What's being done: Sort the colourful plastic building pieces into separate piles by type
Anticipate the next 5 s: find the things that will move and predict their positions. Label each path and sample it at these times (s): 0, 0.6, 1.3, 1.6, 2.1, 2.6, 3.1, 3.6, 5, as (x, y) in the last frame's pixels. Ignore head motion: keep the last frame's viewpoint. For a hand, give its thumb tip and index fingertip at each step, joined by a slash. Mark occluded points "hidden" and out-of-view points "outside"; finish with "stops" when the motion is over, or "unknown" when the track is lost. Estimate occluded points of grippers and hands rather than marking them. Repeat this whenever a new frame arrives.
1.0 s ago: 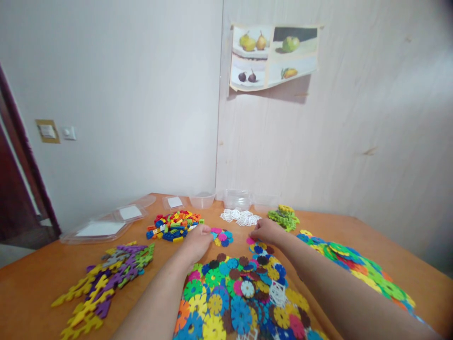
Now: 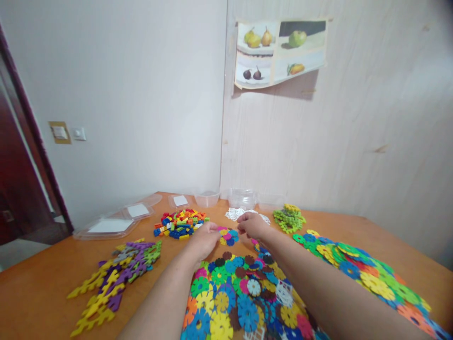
small pink flower disc: hidden (255, 242) (231, 231) (229, 235) stops
small light blue flower disc: hidden hidden hidden hidden (265, 243) (243, 232) (236, 235) (236, 235) hidden
left hand: (221, 235)/(221, 230) (223, 235)/(222, 232) (221, 236)/(222, 232) (223, 234)/(223, 232) (221, 236)/(222, 232) (220, 239)/(221, 242) (223, 240)/(222, 242) (224, 241)/(225, 240) (223, 239)/(223, 237)

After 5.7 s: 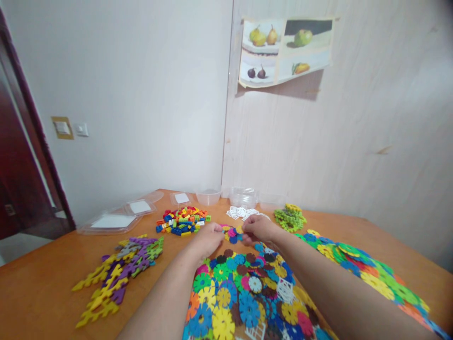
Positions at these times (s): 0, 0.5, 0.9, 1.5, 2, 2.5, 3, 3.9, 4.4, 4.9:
small blue flower disc: (258, 247) (258, 247) (258, 247) (242, 235) stops
right hand: (243, 231)/(246, 230) (261, 248)/(261, 243) (263, 251)/(264, 247) (247, 238)/(245, 232) (261, 230)/(261, 229) (264, 245)/(270, 240) (259, 233)/(259, 228) (277, 250)/(278, 246) (274, 246)/(274, 239) (259, 229)/(256, 224)

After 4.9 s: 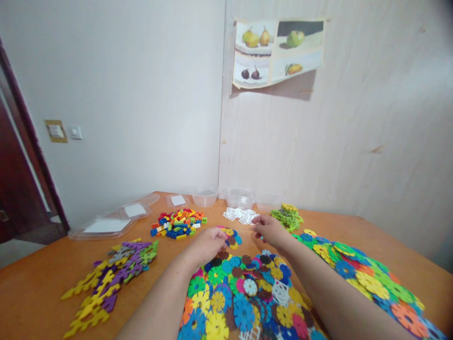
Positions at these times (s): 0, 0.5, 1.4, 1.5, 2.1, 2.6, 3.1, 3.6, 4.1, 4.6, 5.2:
left hand: (226, 245)/(228, 243) (232, 246)/(234, 246) (216, 240)/(219, 242) (217, 242)/(219, 244) (220, 244)/(220, 248) (231, 249)/(222, 248) (229, 253)/(223, 248) (221, 236)/(218, 234) (215, 229)/(212, 229) (195, 279)/(188, 262) (217, 302)/(208, 269)
right hand: (255, 230)/(252, 226) (263, 241)/(264, 238) (251, 233)/(253, 227) (253, 230)/(254, 225) (302, 301)/(307, 317) (312, 324)/(315, 336) (317, 338)/outside outside (321, 336)/outside (317, 332)/outside outside

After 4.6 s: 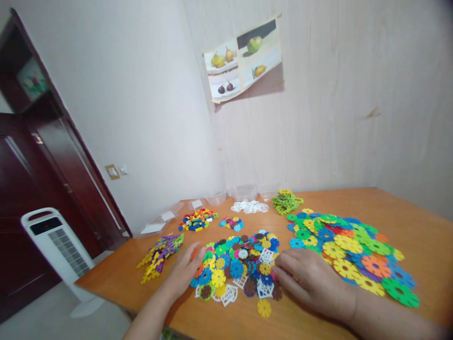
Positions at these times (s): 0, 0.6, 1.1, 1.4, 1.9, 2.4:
left hand: (204, 251)/(202, 243) (221, 265)/(217, 247) (214, 258)/(215, 249) (212, 257)/(214, 249) (206, 259)/(208, 252) (213, 260)/(212, 250)
right hand: (277, 272)/(282, 280) (268, 318)/(262, 302) (271, 298)/(272, 303) (282, 265)/(282, 272) (282, 266)/(282, 277) (279, 273)/(281, 283)

